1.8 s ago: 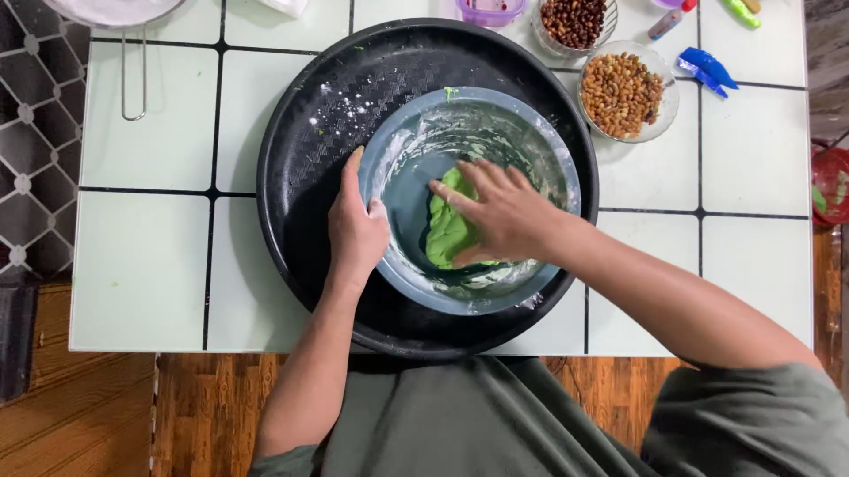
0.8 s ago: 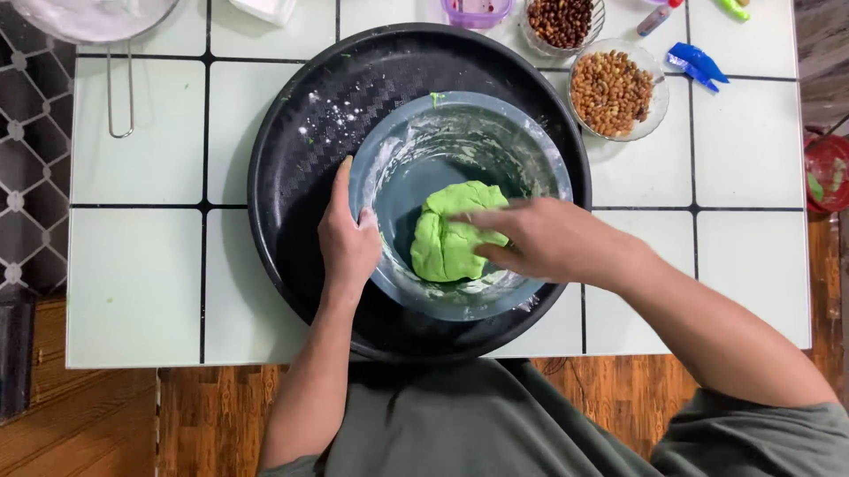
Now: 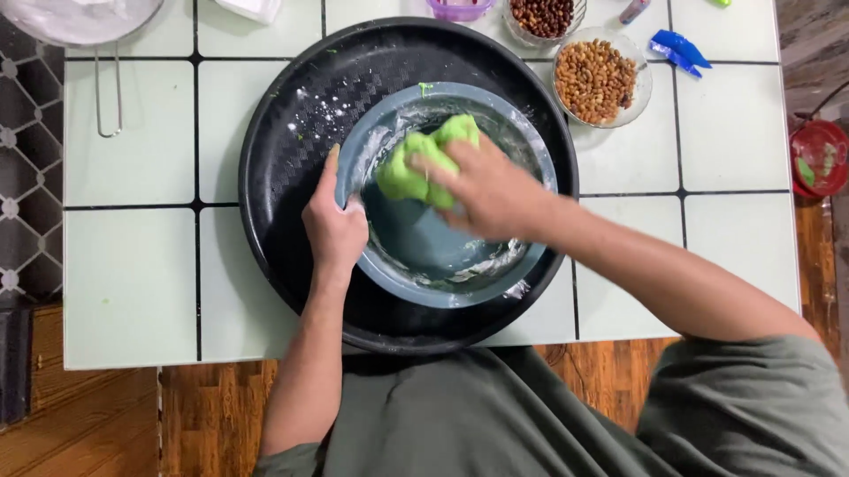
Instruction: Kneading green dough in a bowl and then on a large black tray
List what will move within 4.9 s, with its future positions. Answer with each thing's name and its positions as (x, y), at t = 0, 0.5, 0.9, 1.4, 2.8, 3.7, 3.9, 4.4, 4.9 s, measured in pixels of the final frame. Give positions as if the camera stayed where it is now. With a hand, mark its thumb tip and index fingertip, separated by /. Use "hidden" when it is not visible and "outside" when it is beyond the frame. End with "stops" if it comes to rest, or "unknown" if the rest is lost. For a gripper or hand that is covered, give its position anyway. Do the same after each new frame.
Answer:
green dough: (427, 162) (428, 194) (420, 176) (433, 201) (428, 181) (466, 192) (447, 183) (488, 192) (441, 191)
left hand: (350, 193)/(334, 142) (348, 188)/(334, 140) (348, 191)/(334, 142) (348, 192)/(331, 143) (350, 195)/(333, 145) (475, 200)/(440, 123) (451, 154)/(422, 139) (402, 224)/(387, 126) (452, 157)/(419, 156)
right hand: (438, 213)/(408, 164) (421, 243)/(398, 175) (436, 192)/(420, 153) (448, 244)/(413, 175) (448, 193)/(436, 151) (475, 202)/(456, 112) (480, 207)/(491, 93) (536, 138)/(529, 142) (506, 170)/(507, 99)

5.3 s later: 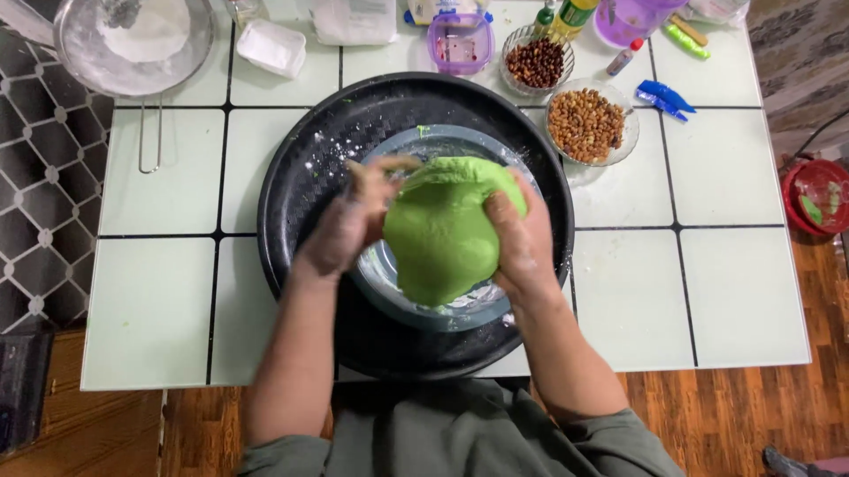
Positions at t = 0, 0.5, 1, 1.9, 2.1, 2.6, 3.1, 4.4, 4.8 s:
green dough: (448, 228) (447, 210) (436, 248) (442, 209) (446, 203) (437, 233) (438, 249) (435, 229) (438, 245)
left hand: (385, 173)/(413, 155) (435, 194)/(410, 195) (414, 229)/(415, 199) (466, 181)/(442, 192) (427, 173)/(397, 182) (409, 286)/(417, 262) (439, 193)/(421, 164) (415, 249)/(418, 224) (434, 198)/(424, 168)
right hand: (483, 185)/(474, 178) (473, 179)/(473, 177) (462, 263)/(459, 238) (441, 217)/(458, 158) (466, 186)/(482, 171) (475, 284)/(466, 268) (436, 235)/(452, 195) (471, 254)/(462, 227) (437, 233)/(455, 196)

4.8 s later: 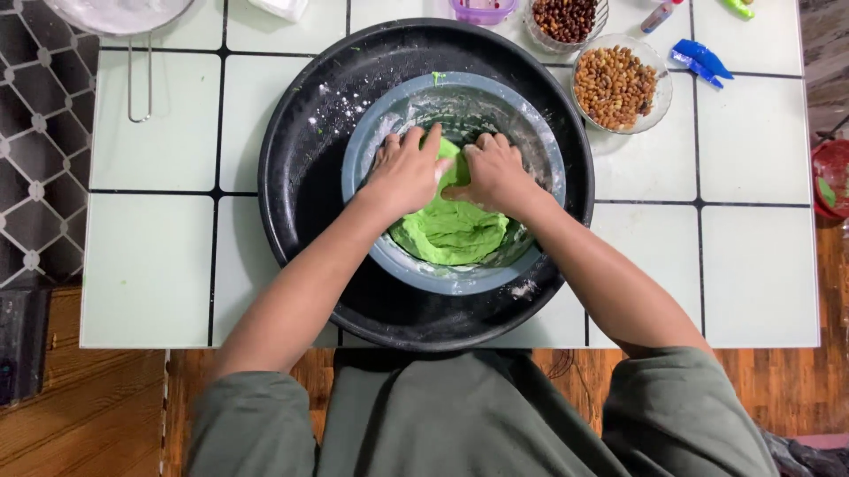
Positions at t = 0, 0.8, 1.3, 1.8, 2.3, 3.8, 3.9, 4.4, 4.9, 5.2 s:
green dough: (448, 212) (446, 193) (463, 194) (411, 121) (446, 143) (407, 192) (400, 195) (396, 211) (506, 166) (512, 163)
blue plastic mixing bowl: (454, 183) (454, 183) (454, 183) (445, 190) (722, 190) (706, 205) stops
left hand: (447, 161)/(437, 127) (440, 136)/(405, 157) (469, 199)/(448, 165) (523, 39)/(478, 66) (544, 137)/(486, 153) (383, 209)/(376, 175) (327, 182)/(317, 154) (281, 176)/(264, 148) stops
right hand: (447, 199)/(468, 160) (487, 179)/(495, 169) (455, 176)/(477, 138) (540, 173)/(537, 163) (800, 263)/(816, 237) (425, 213)/(420, 159) (419, 183)/(427, 127) (415, 233)/(422, 205) (531, 161)/(558, 139) (473, 186)/(505, 116)

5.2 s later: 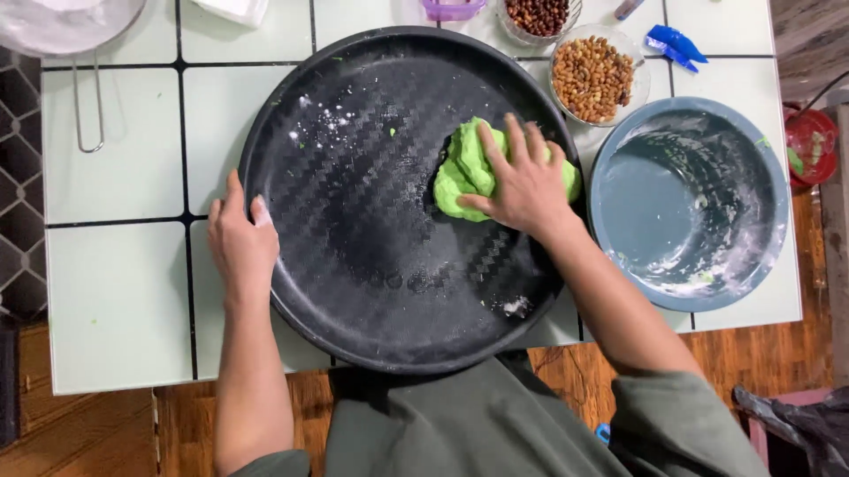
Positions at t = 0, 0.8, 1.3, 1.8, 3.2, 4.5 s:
green dough: (494, 170) (410, 233) (490, 146) (484, 174) (439, 215) (446, 204)
right hand: (455, 196)/(484, 121) (421, 239)/(418, 195) (505, 186)/(503, 135) (432, 193)/(454, 151) (449, 212)/(452, 172) (482, 168)/(483, 141)

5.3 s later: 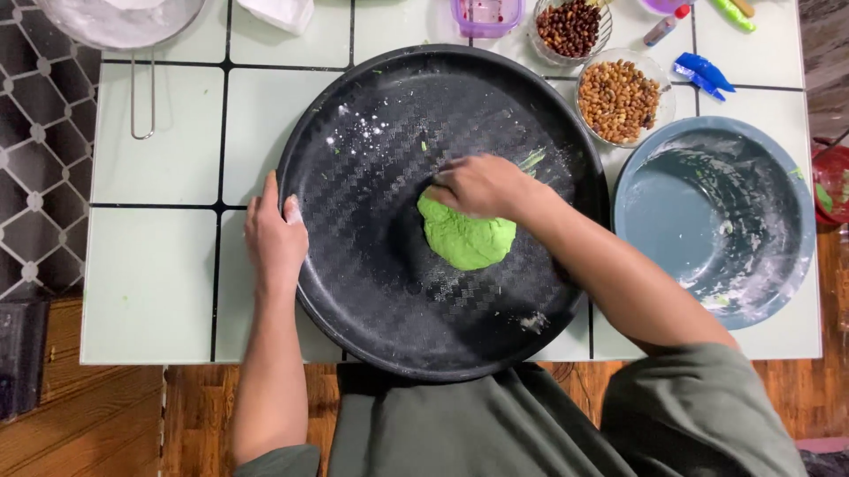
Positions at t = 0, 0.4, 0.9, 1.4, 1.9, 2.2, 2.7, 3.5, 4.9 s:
green dough: (467, 225) (458, 219) (439, 202) (423, 137) (441, 190) (510, 161) (473, 183) (522, 146) (489, 127)
right hand: (429, 195)/(449, 198) (445, 233)/(456, 178) (455, 189)/(446, 146) (429, 150)/(425, 119) (449, 223)/(425, 221) (524, 180)/(500, 145) (448, 197)/(462, 143) (489, 162)/(533, 103) (508, 139)/(500, 109)

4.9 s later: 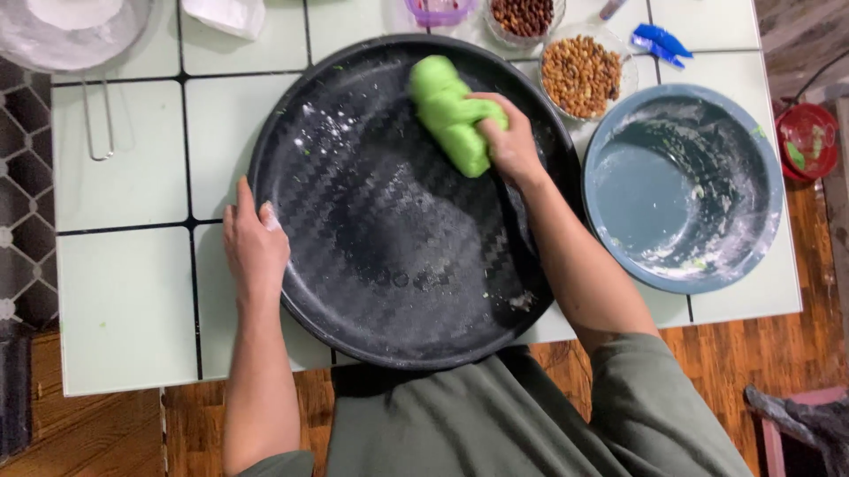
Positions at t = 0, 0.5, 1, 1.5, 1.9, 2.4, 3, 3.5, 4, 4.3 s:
green dough: (455, 115) (385, 148) (433, 212) (436, 206) (439, 214) (415, 207) (412, 199) (422, 192) (420, 180) (429, 157)
left hand: (264, 207)/(242, 180) (264, 207)/(242, 180) (365, 210)/(340, 179) (441, 201)/(421, 175) (429, 203)/(394, 196) (434, 236)/(411, 190) (416, 190)/(406, 160) (410, 167)/(398, 142) (426, 196)/(414, 160) (397, 151)/(387, 144)
right hand: (475, 125)/(464, 95) (412, 164)/(389, 152) (483, 237)/(466, 165) (433, 223)/(442, 163) (451, 219)/(446, 174) (418, 246)/(416, 189) (414, 204)/(419, 159) (428, 199)/(426, 145) (441, 193)/(442, 157) (455, 150)/(472, 141)

